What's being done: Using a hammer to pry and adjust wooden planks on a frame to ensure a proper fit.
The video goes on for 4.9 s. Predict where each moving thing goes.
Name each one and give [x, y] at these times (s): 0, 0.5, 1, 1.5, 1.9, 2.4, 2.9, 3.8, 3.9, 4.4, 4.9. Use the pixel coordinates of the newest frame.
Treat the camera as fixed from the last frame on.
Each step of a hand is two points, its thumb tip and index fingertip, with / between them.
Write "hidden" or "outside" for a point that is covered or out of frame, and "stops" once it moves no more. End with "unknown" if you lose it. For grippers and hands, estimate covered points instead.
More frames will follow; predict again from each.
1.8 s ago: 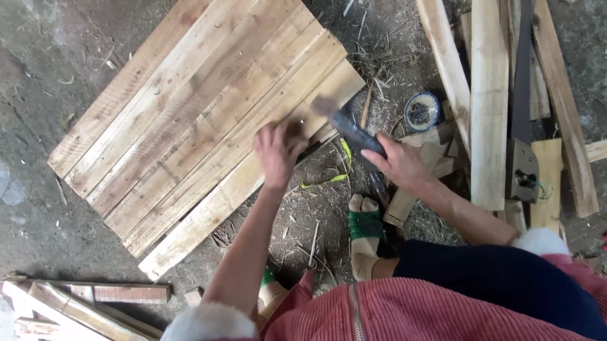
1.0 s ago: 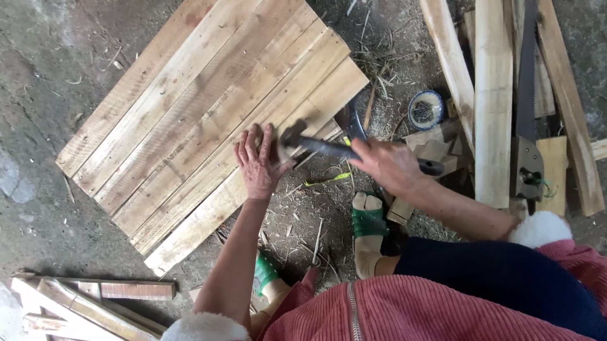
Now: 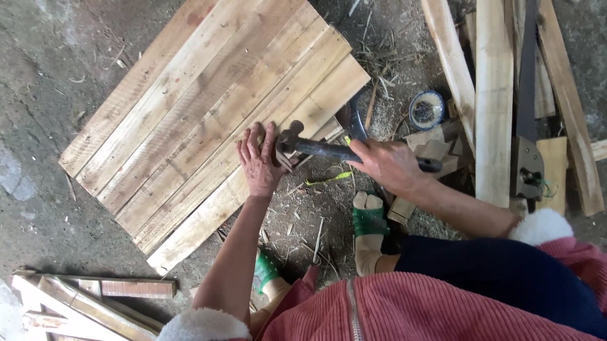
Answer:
claw hammer with dark handle: [343, 152] [346, 145] [346, 151] [345, 142] [344, 145] [347, 133] [344, 131] [343, 140] [350, 138] [343, 152] [342, 149]
right hand: [353, 160]/[359, 148] [359, 154]/[365, 142] [357, 157]/[363, 146] [356, 154]/[365, 149] [356, 159]/[367, 151] [359, 149]/[368, 140] [356, 149]/[365, 140] [353, 154]/[364, 142] [358, 147]/[368, 137] [353, 160]/[362, 154] [351, 155]/[354, 141]

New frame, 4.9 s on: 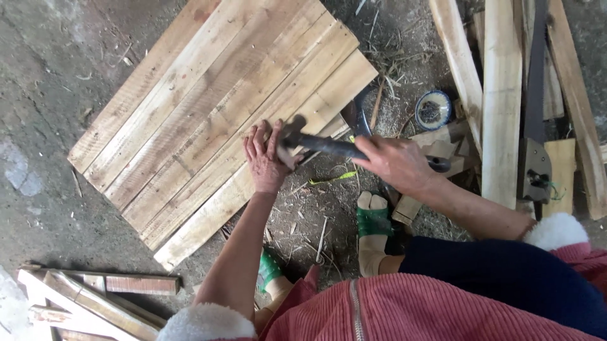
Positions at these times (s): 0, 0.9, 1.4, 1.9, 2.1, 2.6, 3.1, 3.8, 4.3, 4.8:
claw hammer with dark handle: [347, 149] [352, 144] [353, 131] [352, 127] stops
right hand: [356, 155]/[360, 141] [362, 152]/[369, 138] [364, 148]/[371, 140] [362, 144]/[369, 138] [362, 143]/[371, 133] [363, 145]/[373, 135] stops

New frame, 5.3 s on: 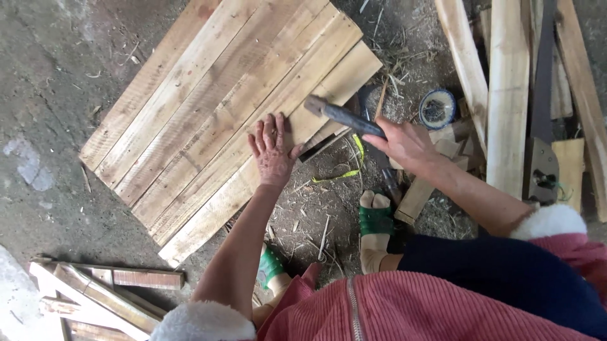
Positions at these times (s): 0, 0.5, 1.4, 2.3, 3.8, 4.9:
claw hammer with dark handle: [356, 121] [356, 118] [358, 116] [358, 125] [381, 97] [390, 41]
left hand: [307, 147]/[281, 114] [306, 146]/[281, 114] [305, 146]/[280, 114] [307, 145]/[279, 113] [306, 145]/[280, 113] [225, 198]/[242, 203]
right hand: [367, 136]/[378, 132] [368, 133]/[380, 130] [368, 133]/[380, 126] [366, 139]/[380, 131] [388, 125]/[396, 121] [393, 67]/[397, 38]

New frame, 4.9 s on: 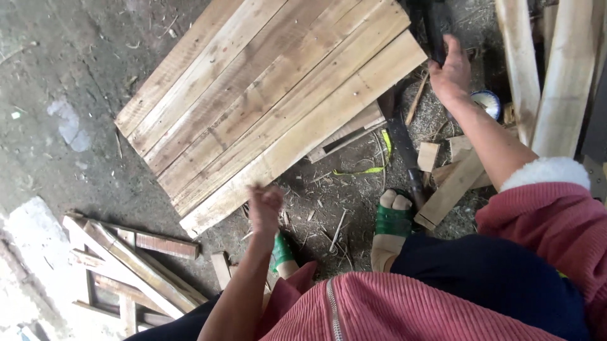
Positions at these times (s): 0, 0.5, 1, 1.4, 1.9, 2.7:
claw hammer with dark handle: [437, 40] [438, 59] stops
wooden plank panel: [268, 87] [250, 85] [243, 83] [259, 84] [259, 81] [299, 74]
left hand: [245, 185]/[260, 191] [215, 189]/[219, 185] [210, 190]/[213, 187] [211, 190]/[214, 187] [192, 190]/[201, 184] [206, 184]/[210, 181]
right hand: [435, 67]/[444, 36] [400, 42]/[396, 45] [400, 34]/[394, 30] [400, 60]/[378, 70] [347, 106]/[357, 81] [382, 27]/[368, 35]

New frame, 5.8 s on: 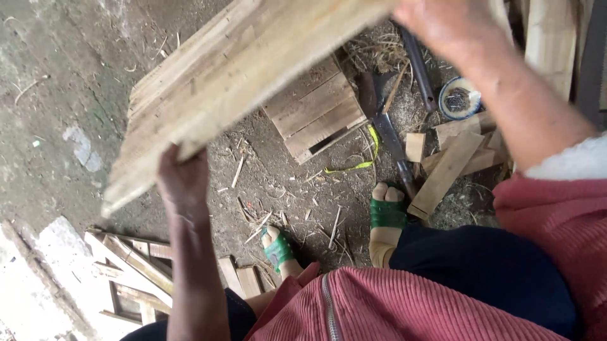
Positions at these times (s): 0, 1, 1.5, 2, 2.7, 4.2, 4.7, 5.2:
claw hammer with dark handle: [414, 55] [414, 55] [414, 55] [414, 55] [414, 55] [414, 55] [414, 55] [421, 73]
wooden plank panel: [251, 57] [283, 87] [250, 82] [268, 90] [282, 88] [272, 88] stops
left hand: [180, 144]/[180, 142] [241, 175]/[245, 171] [207, 140]/[210, 138] [240, 161]/[246, 154] [248, 165]/[260, 162] [344, 177]/[344, 166] [286, 144]/[285, 141] [287, 149]/[283, 149]
right hand: [397, 17]/[393, 7] [388, 94]/[354, 74] unknown

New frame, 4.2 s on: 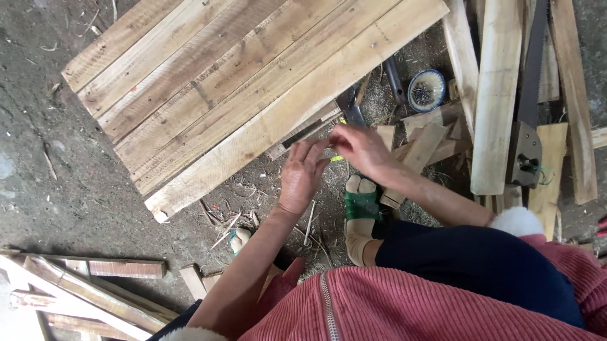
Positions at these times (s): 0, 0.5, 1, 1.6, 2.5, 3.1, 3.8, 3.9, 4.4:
claw hammer with dark handle: [392, 70] [392, 70] [395, 46] [426, 68] [507, 62] [339, 113] [330, 133] [330, 133] [324, 138]
wooden plank panel: [245, 68] [245, 68] [245, 68] [245, 68] [255, 55] [233, 69] stops
left hand: [328, 157]/[328, 146] [265, 126]/[265, 123] [267, 132]/[263, 132] [270, 134]/[271, 137] [276, 130]/[282, 129] [289, 149]/[290, 153] [285, 125]/[282, 127] stops
right hand: [337, 145]/[333, 141] [392, 66]/[401, 52] [383, 58]/[388, 38] [413, 93]/[414, 102] [468, 110]/[472, 97] [360, 152]/[364, 154] [354, 168]/[357, 167] [354, 170]/[357, 168] [350, 174]/[354, 172]

